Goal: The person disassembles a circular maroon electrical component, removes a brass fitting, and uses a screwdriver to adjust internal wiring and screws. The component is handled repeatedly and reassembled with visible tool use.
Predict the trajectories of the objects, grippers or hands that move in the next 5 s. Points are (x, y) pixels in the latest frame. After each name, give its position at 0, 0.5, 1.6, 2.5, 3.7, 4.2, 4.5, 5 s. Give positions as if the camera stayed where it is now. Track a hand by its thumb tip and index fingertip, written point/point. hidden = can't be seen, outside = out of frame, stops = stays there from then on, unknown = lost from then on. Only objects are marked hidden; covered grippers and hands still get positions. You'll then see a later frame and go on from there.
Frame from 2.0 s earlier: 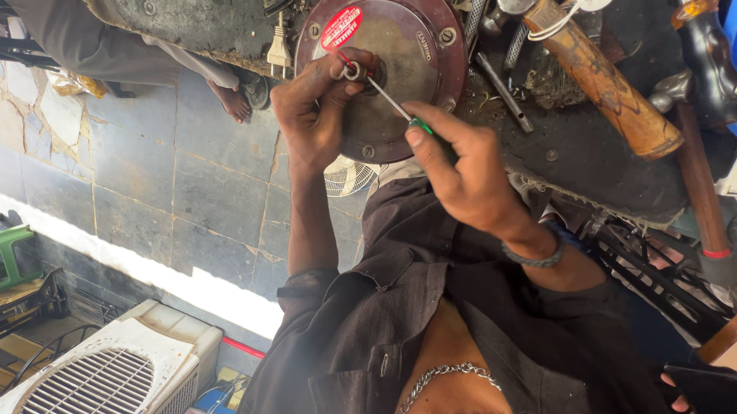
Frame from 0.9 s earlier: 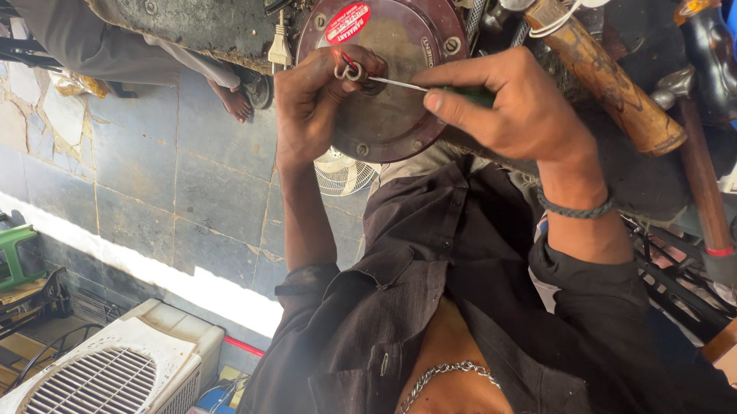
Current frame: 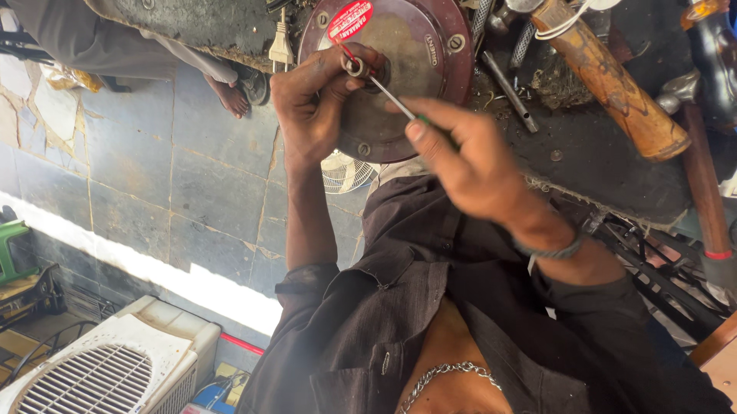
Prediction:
green-handled screwdriver: (415, 117) (421, 119) (428, 115) (401, 126) (384, 144) (404, 127) (397, 125) (409, 66)
left hand: (358, 73)/(367, 58) (363, 76)/(370, 65) (364, 77)/(370, 65) (361, 73)/(368, 55) (378, 75)/(380, 64) (367, 70)/(374, 56) (370, 68)/(370, 52) (380, 60)/(362, 48)
right hand: (411, 127)/(388, 108) (420, 130)/(398, 111) (429, 120)/(404, 115) (409, 126)/(375, 127) (405, 128)/(370, 136) (407, 127)/(379, 121) (406, 122)/(374, 126) (404, 77)/(417, 73)

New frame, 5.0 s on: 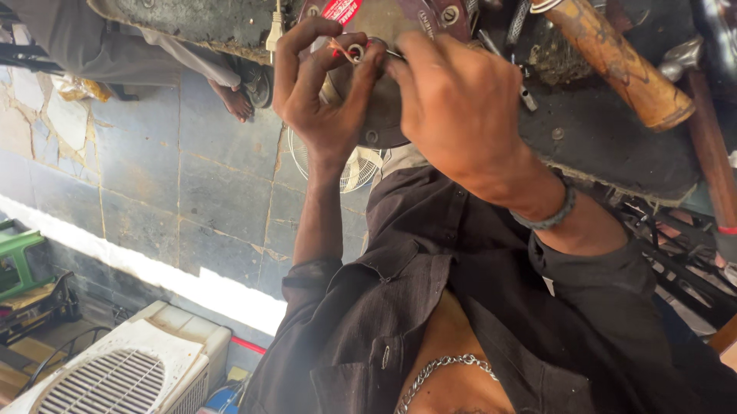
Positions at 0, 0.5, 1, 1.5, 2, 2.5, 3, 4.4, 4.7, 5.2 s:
round maroon fan motor: (382, 58) (379, 68) (388, 64) (388, 64) (385, 62) (388, 61) (390, 58) (376, 67) (376, 64) (371, 73)
green-handled screwdriver: (403, 58) outside (440, 106) (421, 91) (404, 104) (394, 106) hidden (515, 103) (378, 85) (367, 122)
left hand: (375, 53)/(356, 42) (374, 66)/(357, 52) (362, 63)/(371, 49) (356, 62)/(368, 46) (357, 59)/(361, 44) (373, 58)/(362, 50) (382, 59)/(363, 47) (280, 61)/(275, 45) (305, 77)/(290, 55) (298, 91)/(284, 68)
right hand: (398, 69)/(411, 64) (455, 21)/(459, 1) (433, 107)/(431, 81) (413, 103)/(413, 75) (395, 117)/(397, 81) (399, 105)/(379, 87) outside (488, 97)/(507, 80) (343, 89)/(374, 34) (340, 105)/(350, 74)

